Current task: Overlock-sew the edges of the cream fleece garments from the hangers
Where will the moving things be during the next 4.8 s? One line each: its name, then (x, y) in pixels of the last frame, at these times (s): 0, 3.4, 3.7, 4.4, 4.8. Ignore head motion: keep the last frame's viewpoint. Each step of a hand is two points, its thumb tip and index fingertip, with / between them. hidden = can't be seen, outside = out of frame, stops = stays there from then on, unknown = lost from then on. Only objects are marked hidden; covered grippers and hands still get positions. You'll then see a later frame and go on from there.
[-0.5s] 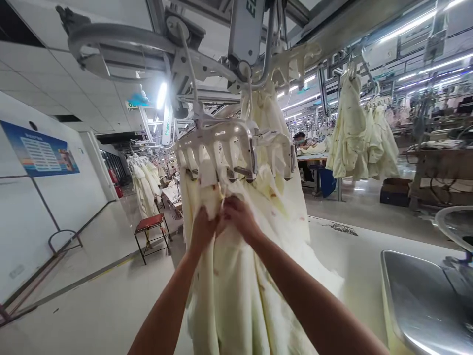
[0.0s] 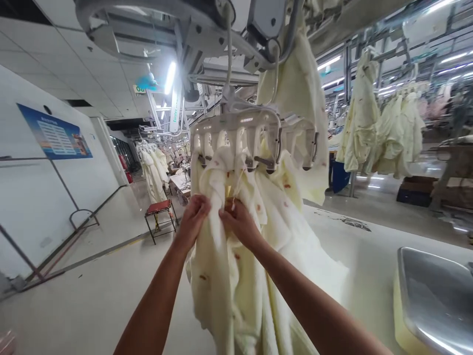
cream fleece garment with small red prints: (225, 271) (153, 267) (260, 249) (299, 268) (301, 269)
right hand: (221, 212)/(224, 203) outside (347, 333)/(326, 336) (355, 327)/(350, 331) (371, 314)/(353, 315)

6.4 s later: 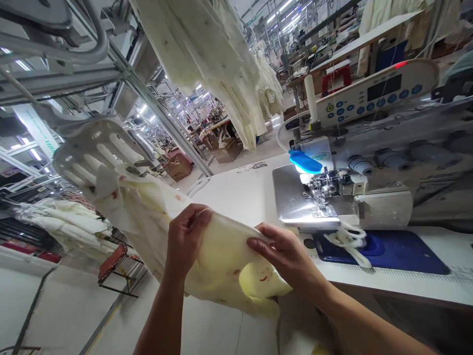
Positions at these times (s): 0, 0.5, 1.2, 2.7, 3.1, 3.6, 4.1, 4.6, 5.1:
cream fleece garment with small red prints: (203, 254) (189, 241) (182, 238) (163, 237) (165, 240) (179, 238) (189, 236) (204, 230) (211, 220)
left hand: (210, 212)/(209, 216) (196, 255)/(197, 257) (214, 281)/(205, 253) (193, 293)/(191, 299) (220, 278)/(222, 273) (241, 236)/(242, 238) (278, 211)/(274, 226) (326, 200)/(323, 203) (308, 211)/(300, 219)
right hand: (250, 238)/(254, 249) (262, 259)/(261, 251) (231, 280)/(236, 281) (213, 305)/(202, 312) (233, 284)/(231, 269) (294, 251)/(298, 261) (297, 236)/(298, 249) (349, 223)/(348, 215) (349, 238)/(322, 214)

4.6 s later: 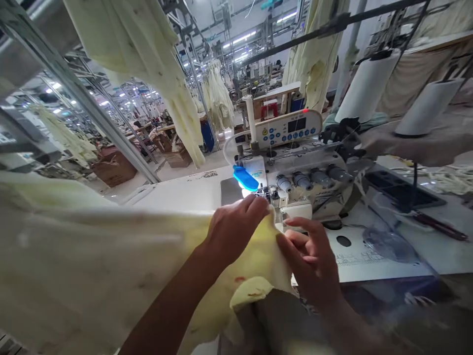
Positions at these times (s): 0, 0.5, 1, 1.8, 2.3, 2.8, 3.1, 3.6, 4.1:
cream fleece garment with small red prints: (118, 271) (138, 248) (154, 242) (163, 240) (160, 251) (161, 250) (160, 250) (157, 258) (158, 249)
left hand: (260, 216)/(258, 219) (247, 224)/(240, 232) (248, 211)/(245, 216) (246, 219)/(251, 213) (259, 254)/(266, 255) (263, 264)/(270, 264) (272, 276)/(275, 263) (269, 272)/(272, 260) (270, 264)/(280, 246)
right hand: (276, 236)/(275, 227) (276, 247)/(258, 225) (273, 238)/(266, 211) (271, 236)/(267, 227) (272, 267)/(273, 251) (276, 267)/(281, 287) (288, 271)/(280, 290) (286, 263)/(282, 251) (289, 260)/(282, 262)

